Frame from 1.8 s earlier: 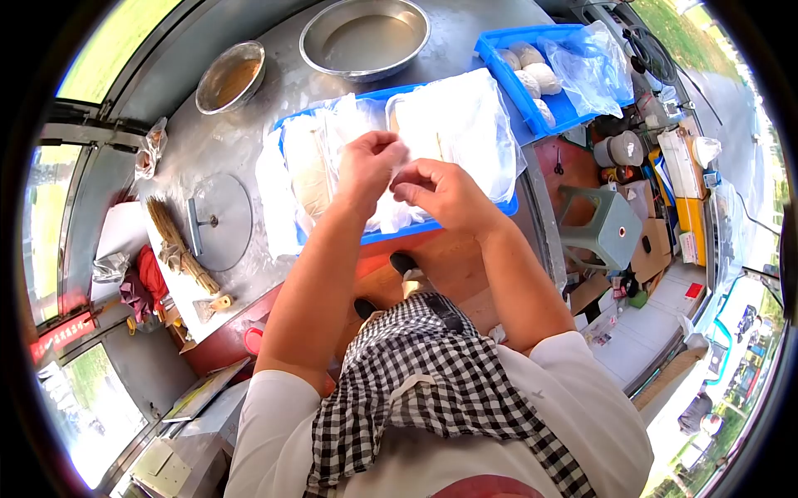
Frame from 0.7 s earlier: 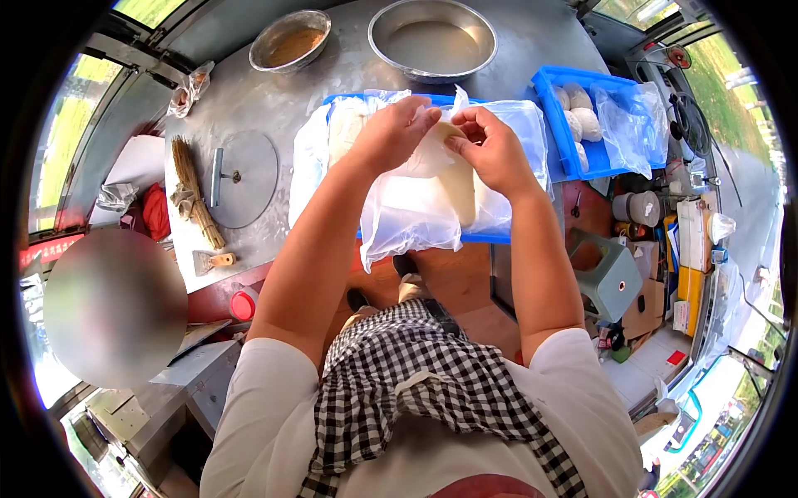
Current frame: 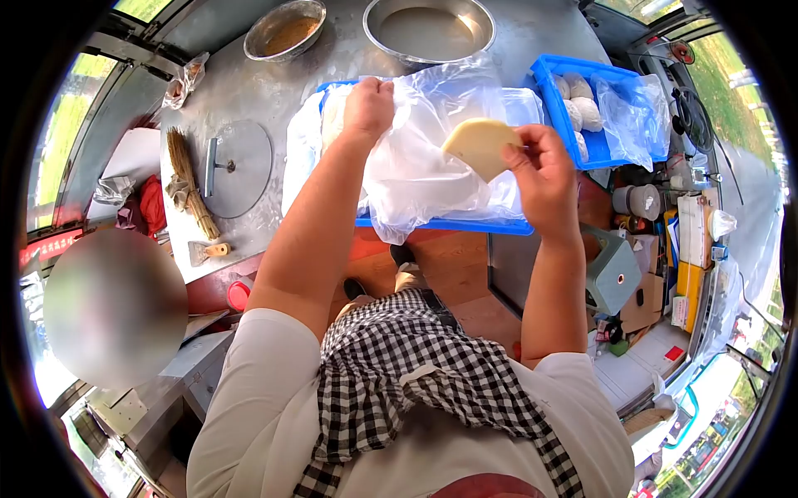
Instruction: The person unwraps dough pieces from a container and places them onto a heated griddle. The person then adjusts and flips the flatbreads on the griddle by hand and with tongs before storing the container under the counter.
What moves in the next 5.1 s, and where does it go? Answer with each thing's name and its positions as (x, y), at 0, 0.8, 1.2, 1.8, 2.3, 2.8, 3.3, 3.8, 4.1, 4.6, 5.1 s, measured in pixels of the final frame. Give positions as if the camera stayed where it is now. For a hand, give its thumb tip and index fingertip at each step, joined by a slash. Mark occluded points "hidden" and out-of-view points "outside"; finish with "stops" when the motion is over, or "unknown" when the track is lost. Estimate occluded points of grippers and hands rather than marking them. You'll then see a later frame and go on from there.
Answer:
oval flat dough piece: (481, 146) (354, 134) (193, 419) (227, 478) outside (235, 491) (229, 488) (233, 487) (233, 487) hidden hidden
bunch of white plastic sheets: (424, 149) (357, 135) stops
left hand: (388, 83)/(385, 91) (184, 200)/(211, 173) (197, 430)/(188, 427) (232, 492)/(224, 489) outside (229, 496)/(225, 497) (237, 491)/(231, 490) outside (221, 443)/(210, 439) (250, 385)/(240, 373) (425, 247)/(430, 220)
right hand: (507, 146)/(511, 136) (471, 119)/(453, 88) (193, 423)/(181, 419) (219, 466)/(216, 474) outside (227, 487)/(221, 486) (223, 474)/(218, 474) (216, 451)/(209, 447) (212, 385)/(205, 374) (447, 197)/(483, 176) (525, 165)/(549, 152)

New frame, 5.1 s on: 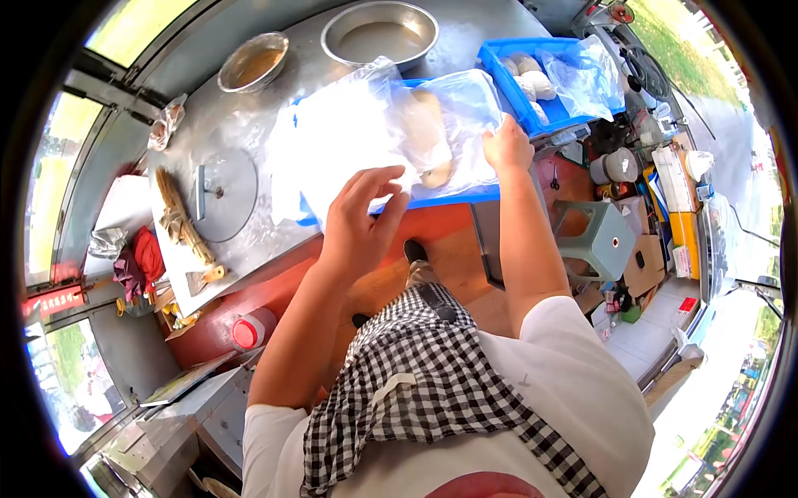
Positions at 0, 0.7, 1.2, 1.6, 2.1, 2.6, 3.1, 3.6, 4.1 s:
oval flat dough piece: (426, 134) (426, 134) (419, 147) (418, 155) (415, 144) (411, 129) (551, 86) (496, 74) (226, 296)
bunch of white plastic sheets: (349, 137) (389, 147) (358, 146) (358, 146) (372, 147) (370, 148) (378, 149) (342, 149) (342, 149)
left hand: (401, 198)/(400, 172) (406, 85)/(409, 91) (307, 88)/(295, 80) (405, 91)/(409, 82) (400, 79)/(398, 85) (388, 68)/(388, 80) (351, 90)/(350, 89) (328, 45)/(301, 30) (189, 377)/(191, 353)
right hand: (487, 134)/(506, 119) (453, 112)/(460, 96) (427, 108)/(432, 97) (420, 107)/(426, 101) (428, 103)/(428, 97) (420, 93)/(425, 83) (605, 59)/(607, 56) (569, 69)/(559, 62) (229, 306)/(220, 285)

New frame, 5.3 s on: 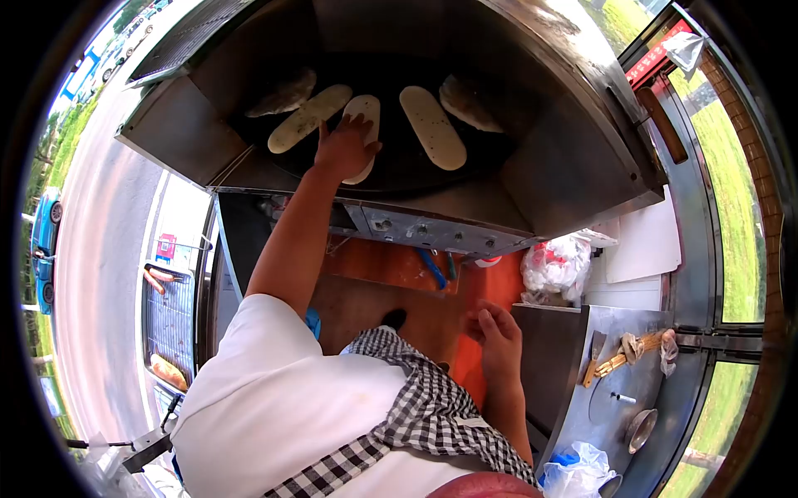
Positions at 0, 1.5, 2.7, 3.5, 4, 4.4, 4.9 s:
large blue plastic crate: (574, 479) (574, 479) outside outside stops
bunch of white plastic sheets: (579, 471) (571, 495) outside outside outside stops
left hand: (372, 146)/(366, 115) (569, 490)/(585, 473) (585, 471)/(591, 467) outside outside outside outside
right hand: (484, 312)/(479, 303) outside outside outside outside outside outside

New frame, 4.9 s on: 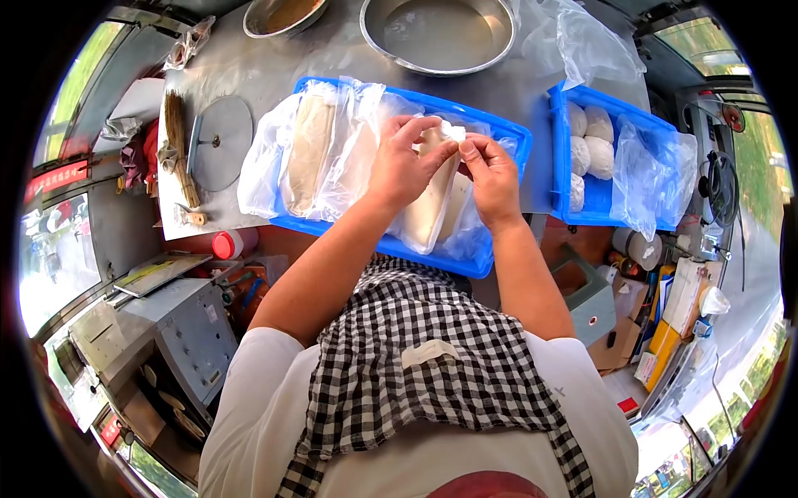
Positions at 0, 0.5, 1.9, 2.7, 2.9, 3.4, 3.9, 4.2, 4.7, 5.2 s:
oval flat dough piece: (430, 189) (439, 191) (443, 175) (440, 182) (437, 181) (433, 182) (419, 180) (393, 179) (201, 207) (151, 369)
translucent plastic wrapper sheet: (446, 174) (455, 167) (453, 167) (472, 197) (463, 202) (461, 197) (454, 193) (459, 193) (420, 195) hidden
left hand: (452, 148)/(439, 125) (439, 157)/(435, 156) (471, 204)/(465, 212) (432, 187)/(419, 165) (452, 181)/(436, 152) (439, 182)/(431, 148) (424, 175)/(418, 135) (396, 165)/(401, 145) (195, 228)/(182, 199) (155, 378)/(146, 370)
right hand: (465, 143)/(457, 140) (483, 140)/(476, 143) (465, 140)/(460, 131) (492, 174)/(483, 153) (486, 163)/(474, 148) (455, 159)/(461, 160) (444, 160)/(448, 154) (460, 164)/(467, 155) (457, 157)/(482, 127) (188, 318)/(191, 311)

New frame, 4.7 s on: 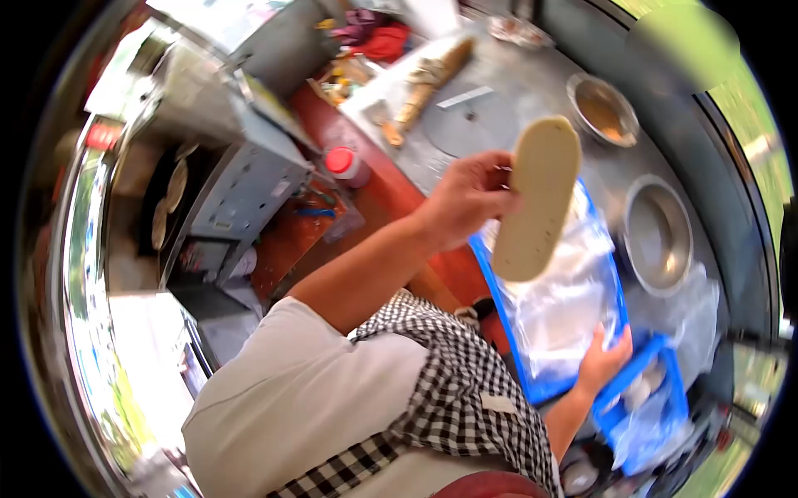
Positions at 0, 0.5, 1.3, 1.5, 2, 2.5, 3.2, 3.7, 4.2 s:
oval flat dough piece: (536, 199) (265, 163) (194, 202) (177, 205) (157, 223) (153, 226) (156, 226) (164, 212) (164, 212)
left hand: (518, 202)/(529, 172) (226, 182)/(225, 164) (174, 217)/(164, 205) (156, 226)/(151, 225) (140, 234)/(142, 229) (148, 231)/(145, 226) (155, 229)/(151, 228) (153, 208)/(148, 202) (197, 196)/(194, 181)
right hand: (603, 329)/(629, 329) (344, 198)/(348, 195) (179, 190)/(184, 191) (159, 206)/(165, 199) (142, 232)/(147, 224) (159, 212)/(164, 212) (168, 207)/(172, 208) (194, 192)/(198, 193) (250, 197)/(254, 195)

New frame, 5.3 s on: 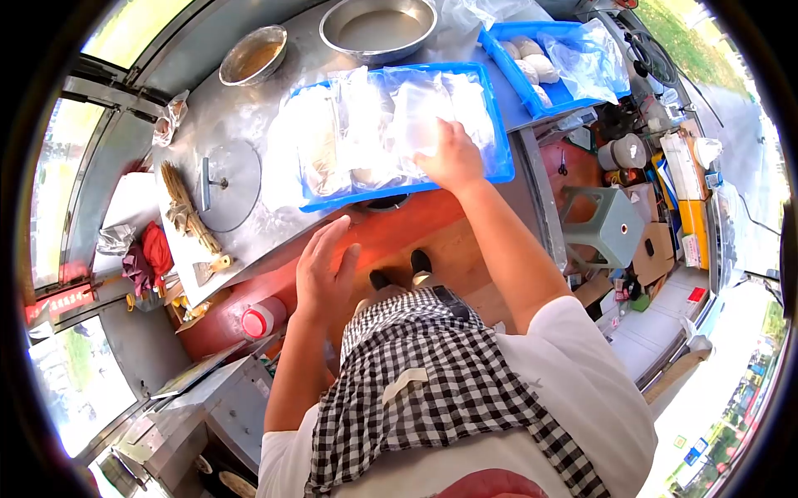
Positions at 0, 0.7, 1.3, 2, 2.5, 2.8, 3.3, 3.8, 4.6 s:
oval flat dough piece: (421, 118) (423, 115) (438, 134) (435, 128) (420, 102) (328, 229) (324, 385) (327, 389) (277, 468)
translucent plastic wrapper sheet: (426, 122) (457, 108) (428, 109) (387, 118) (378, 88) (318, 228) (316, 369) (313, 381) (264, 481)
left hand: (352, 247)/(347, 220) (415, 145)/(409, 130) (424, 128)/(420, 126) (378, 149)/(374, 148) (339, 210)/(314, 201) (315, 328)/(292, 297) (336, 386)/(318, 389) (333, 389)/(317, 396) outside
right hand: (422, 144)/(438, 124) (470, 118)/(473, 117) (451, 106)/(447, 106) (429, 117)/(430, 122) (427, 100)/(424, 83) (329, 238)/(321, 220) (325, 381)/(319, 373) (325, 388)/(317, 383) (286, 475)/(287, 467)

